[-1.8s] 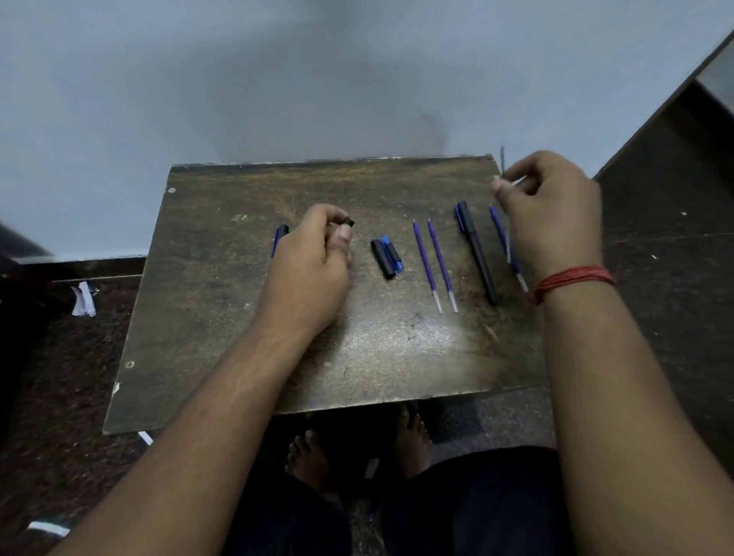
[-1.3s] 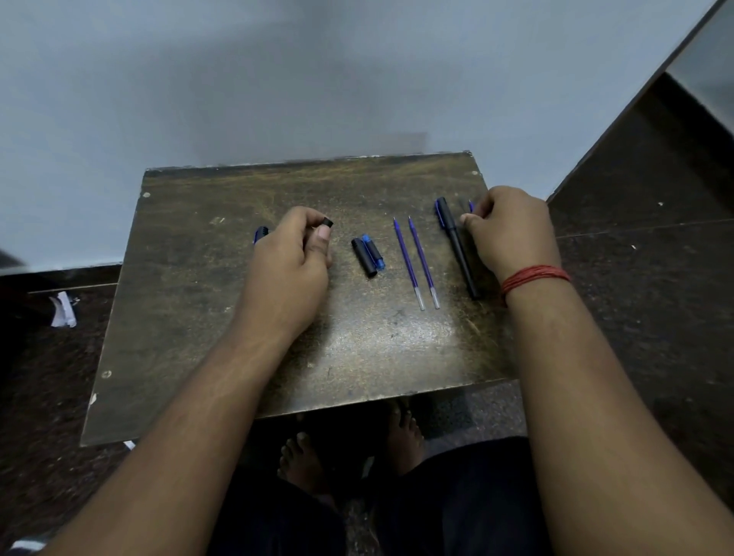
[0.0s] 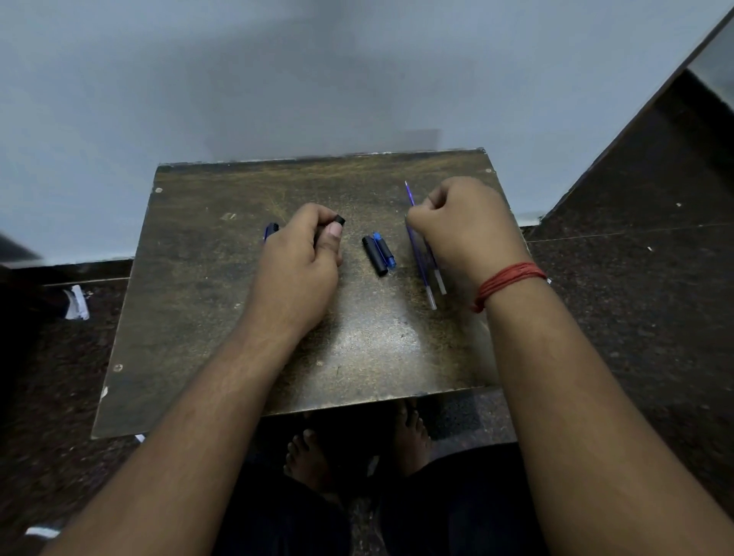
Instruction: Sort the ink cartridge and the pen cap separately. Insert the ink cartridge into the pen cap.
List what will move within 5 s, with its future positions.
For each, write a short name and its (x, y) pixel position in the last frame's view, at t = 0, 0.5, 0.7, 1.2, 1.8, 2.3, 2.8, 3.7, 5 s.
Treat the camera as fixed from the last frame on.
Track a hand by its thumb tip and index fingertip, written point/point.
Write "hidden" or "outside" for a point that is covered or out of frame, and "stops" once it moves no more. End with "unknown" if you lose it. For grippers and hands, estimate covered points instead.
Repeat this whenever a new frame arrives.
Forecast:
blue ink refill: (425, 237) (413, 181) (413, 178) (372, 194) (364, 201) (353, 189) (352, 189) (372, 204) hidden
blue-tipped pen grip section: (385, 251) (385, 251) (385, 251) (385, 251) (385, 251) (385, 251) (376, 235) (409, 170) (375, 211)
left hand: (336, 222)/(344, 226) (342, 227)/(347, 228) (347, 231)/(355, 231) (346, 230)/(356, 230) (341, 226)/(354, 228) (328, 222)/(343, 225) (327, 221)/(341, 224) (344, 232)/(356, 235) (346, 236)/(357, 233)
right hand: (422, 214)/(432, 228) (430, 162)/(439, 159) (431, 157)/(438, 157) (369, 200)/(379, 187) (381, 181)/(366, 189) (396, 211)/(394, 213) (378, 232)/(382, 221) (412, 168)/(410, 161) (378, 209)/(376, 209)

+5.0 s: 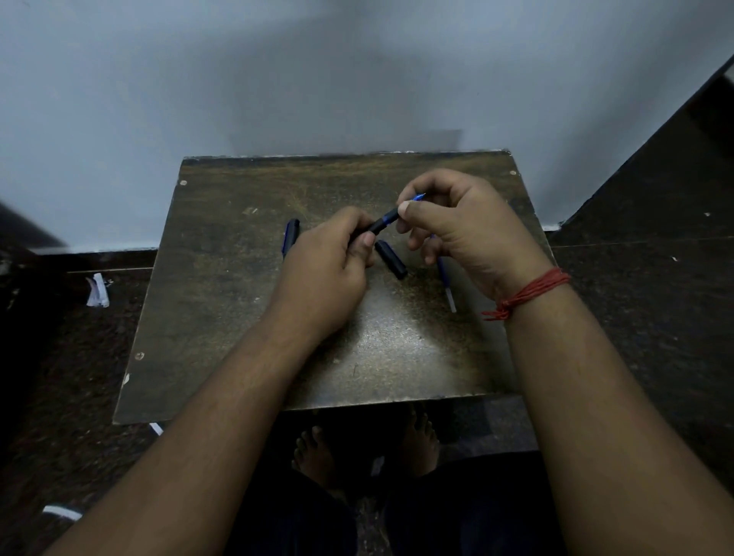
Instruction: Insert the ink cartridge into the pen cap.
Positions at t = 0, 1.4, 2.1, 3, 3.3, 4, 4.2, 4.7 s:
black pen barrel: (367, 230) (369, 231) (368, 232) (337, 220) (333, 218) (353, 226) (355, 225) (347, 225)
blue-tipped pen grip section: (400, 210) (398, 216) (399, 214) (371, 195) (364, 192) (387, 201) (387, 205) hidden
black pen cap: (391, 259) (391, 259) (391, 259) (391, 259) (383, 248) (436, 175) (423, 180) (386, 194)
left hand: (368, 234)/(379, 232) (373, 234)/(381, 237) (372, 233)/(380, 236) (344, 222)/(346, 223) (337, 220)/(339, 221) (355, 228)/(358, 228) (359, 228)/(361, 228) (349, 227)/(355, 228)
right hand: (402, 208)/(400, 208) (401, 194)/(410, 209) (402, 205)/(400, 204) (406, 183)/(412, 191) (372, 249)/(386, 239) (455, 168)/(453, 162) (436, 172)/(434, 166) (397, 186)/(397, 183)

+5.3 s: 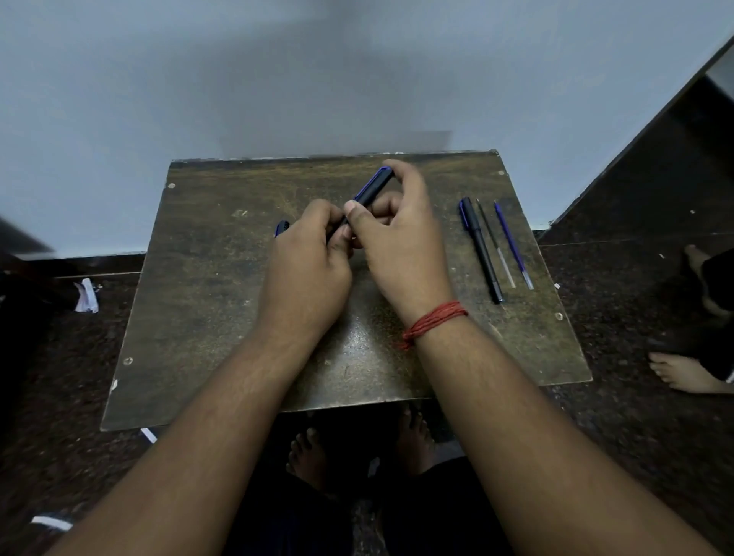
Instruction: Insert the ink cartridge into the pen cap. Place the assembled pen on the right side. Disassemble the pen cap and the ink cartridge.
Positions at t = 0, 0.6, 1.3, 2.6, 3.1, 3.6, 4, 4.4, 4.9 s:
black pen barrel: (339, 224) (424, 218) (461, 281) stops
black pen cap: (372, 188) (440, 137) (445, 215) hidden hidden hidden hidden hidden (443, 219)
black pen barrel: hidden hidden hidden (330, 221) (334, 237) (339, 235) (333, 237) (313, 220) (311, 221)
black pen cap: (281, 228) (281, 228) hidden (341, 197) (374, 215) (382, 206) (405, 185) (382, 218) (364, 245)
blue-tipped pen grip section: hidden hidden hidden hidden hidden hidden (359, 217) (328, 191) (330, 193)
left hand: (344, 225)/(346, 228) (374, 228)/(367, 223) (285, 206)/(290, 211) (334, 214)/(332, 212) (352, 227)/(354, 239) (360, 223)/(360, 243) (354, 220)/(359, 241) (319, 213)/(335, 213) (319, 215)/(332, 212)
right hand: (352, 202)/(384, 159) (431, 165)/(444, 157) (460, 226)/(458, 210) (371, 183)/(373, 197) (369, 202)/(375, 202) (367, 210)/(365, 208) (401, 182)/(407, 169) (362, 221)/(380, 218) (347, 240)/(370, 226)

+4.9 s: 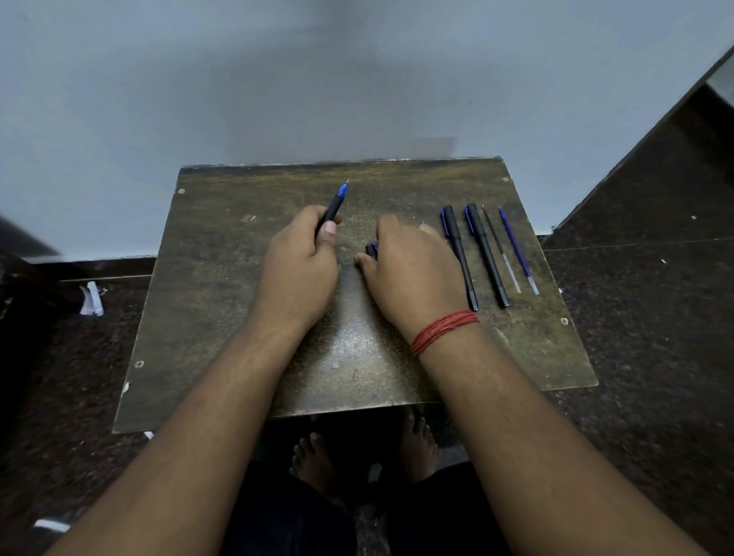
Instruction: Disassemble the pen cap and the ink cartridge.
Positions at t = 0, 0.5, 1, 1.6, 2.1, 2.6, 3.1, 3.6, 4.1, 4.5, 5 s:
black pen barrel: (321, 227) (354, 243) (356, 241) (356, 244) (366, 232) (360, 234) (362, 236) (364, 239) (363, 240) (360, 239) (341, 223)
black pen cap: (372, 250) (382, 264) stops
blue-tipped pen grip section: (338, 199) (380, 226) (390, 223) (381, 235) (391, 216) (383, 218) (385, 222) (387, 226) (395, 219) (405, 206) (428, 190)
blue ink refill: hidden hidden hidden hidden hidden hidden hidden hidden (373, 234) (376, 227) (363, 201)
left hand: (327, 221)/(340, 218) (367, 242)/(371, 250) (365, 237)/(375, 254) (364, 244)/(365, 247) (363, 229)/(378, 253) (356, 234)/(369, 250) (359, 237)/(367, 252) (360, 239)/(365, 253) (360, 239)/(369, 245) (359, 237)/(372, 232) (337, 223)/(351, 222)
right hand: (354, 245)/(377, 231) (385, 197)/(389, 218) (379, 215)/(381, 223) (379, 214)/(384, 232) (386, 222)/(377, 220) (386, 226)/(382, 202) (374, 216)/(383, 213) (382, 218)/(385, 220) (399, 222)/(395, 206) (406, 203)/(408, 192) (420, 196)/(436, 182)

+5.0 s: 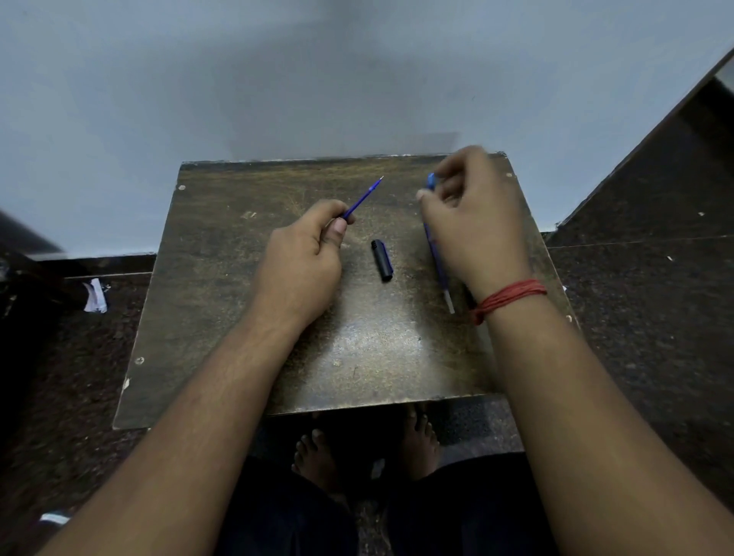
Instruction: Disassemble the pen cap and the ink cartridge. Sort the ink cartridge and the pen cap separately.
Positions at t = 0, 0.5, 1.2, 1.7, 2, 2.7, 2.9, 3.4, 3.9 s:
black pen barrel: (342, 219) (340, 217) (359, 223) hidden hidden hidden hidden (355, 228) (357, 228)
blue-tipped pen grip section: (430, 186) (392, 239) (395, 256) stops
blue ink refill: (364, 197) (360, 196) (387, 194) (504, 213) (502, 208) (502, 222) (504, 228) (509, 244) (509, 244)
blue ink refill: (438, 266) (438, 266) (438, 266) (438, 266) (438, 266) (438, 266) (438, 266) (424, 234) (428, 227)
left hand: (337, 219)/(352, 218) (336, 217)/(351, 216) (354, 222)/(366, 215) (353, 226)/(366, 224) (353, 227)/(365, 225) (353, 228)/(367, 228) (354, 227)/(366, 227) (354, 226)/(361, 232) (356, 226)/(363, 234)
right hand: (422, 192)/(438, 177) (390, 235)/(397, 229) (384, 193)/(382, 198) (498, 165)/(492, 170) (499, 205)/(504, 215) (508, 203)/(511, 212) (457, 192)/(467, 205) (437, 231)/(447, 244) (420, 205)/(424, 215)

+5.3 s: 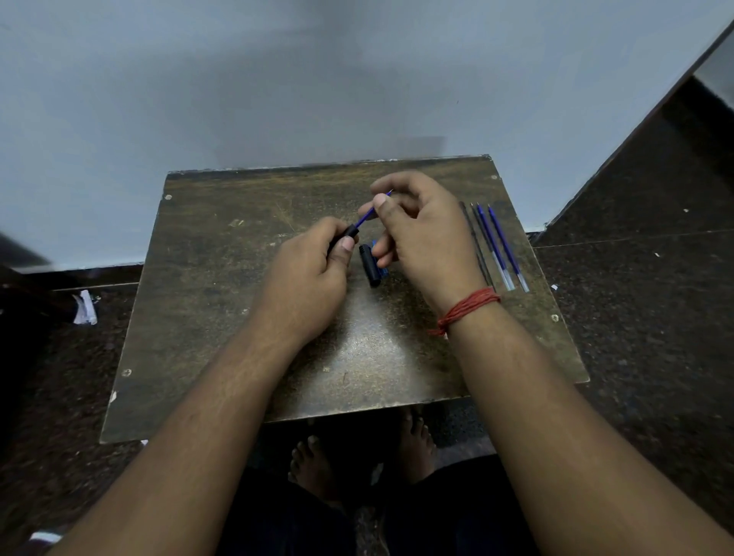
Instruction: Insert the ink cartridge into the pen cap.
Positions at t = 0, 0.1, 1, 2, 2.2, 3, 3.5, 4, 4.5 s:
black pen barrel: (345, 235) (344, 235) (322, 224) (340, 233) (343, 234) (342, 237) (343, 235) (348, 244) (348, 240)
blue-tipped pen grip section: (378, 261) (378, 261) (378, 261) (417, 177) (412, 180) (395, 194) (370, 212) (374, 231) (375, 225)
blue ink refill: (369, 213) (362, 217) (343, 196) (363, 210) (367, 212) (364, 219) hidden hidden hidden
left hand: (348, 237)/(355, 239) (346, 237)/(355, 238) (324, 226)/(334, 230) (341, 236)/(347, 239) (344, 237)/(352, 239) (344, 238)/(353, 240) (346, 237)/(357, 237) (350, 248)/(359, 250) (351, 243)/(361, 241)
right hand: (381, 200)/(376, 188) (379, 200)/(366, 196) (385, 223)/(383, 216) (421, 178)/(420, 169) (416, 180)/(415, 171) (403, 198)/(396, 184) (377, 221)/(369, 204) (382, 222)/(378, 229) (372, 213)/(379, 219)

